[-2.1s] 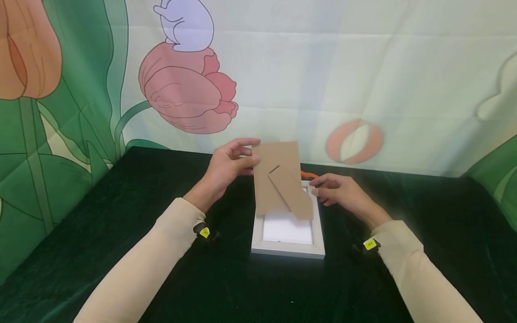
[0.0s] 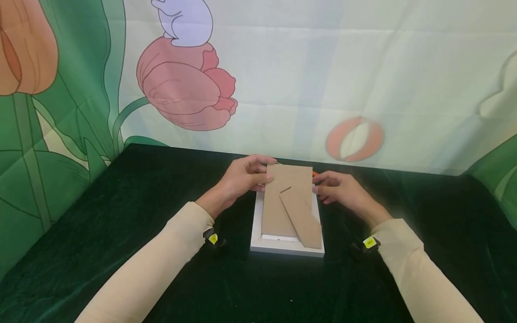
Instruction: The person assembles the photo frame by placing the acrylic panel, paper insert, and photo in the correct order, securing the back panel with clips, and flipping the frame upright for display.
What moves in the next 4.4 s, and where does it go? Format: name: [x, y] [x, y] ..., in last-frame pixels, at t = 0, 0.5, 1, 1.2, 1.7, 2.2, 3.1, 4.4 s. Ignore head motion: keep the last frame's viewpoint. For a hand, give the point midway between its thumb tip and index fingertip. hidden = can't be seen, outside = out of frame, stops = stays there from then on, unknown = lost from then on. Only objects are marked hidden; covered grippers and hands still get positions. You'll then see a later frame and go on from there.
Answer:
left hand: [273, 169] [272, 174] [271, 178] stops

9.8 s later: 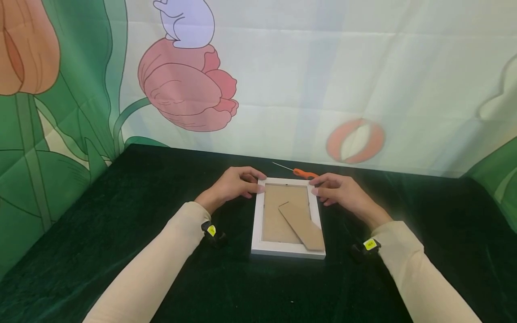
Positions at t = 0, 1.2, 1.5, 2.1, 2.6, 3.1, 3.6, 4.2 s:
orange-handled screwdriver: [298, 171] [298, 171] [298, 171] [297, 172] [298, 172] [306, 166] [319, 168] [332, 181]
right hand: [307, 186] [316, 166] [309, 165] [299, 171] [299, 173] [307, 169] [318, 170] [326, 185]

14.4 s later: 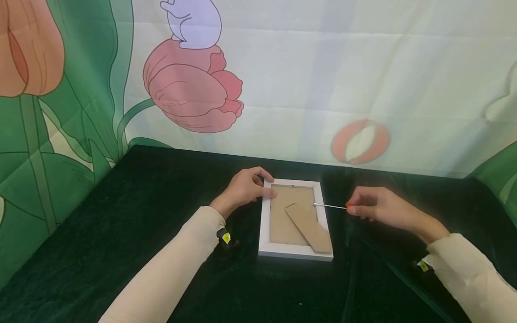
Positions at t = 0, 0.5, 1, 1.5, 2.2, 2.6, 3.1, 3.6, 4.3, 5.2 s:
orange-handled screwdriver: [348, 208] [349, 209] [349, 209] [349, 208] [348, 205] [347, 203] [345, 202] [345, 206] [322, 188] [318, 193]
right hand: [341, 207] [342, 206] [342, 208] [343, 207] [341, 205] [339, 205] [339, 205] [337, 207] [317, 189] [312, 192]

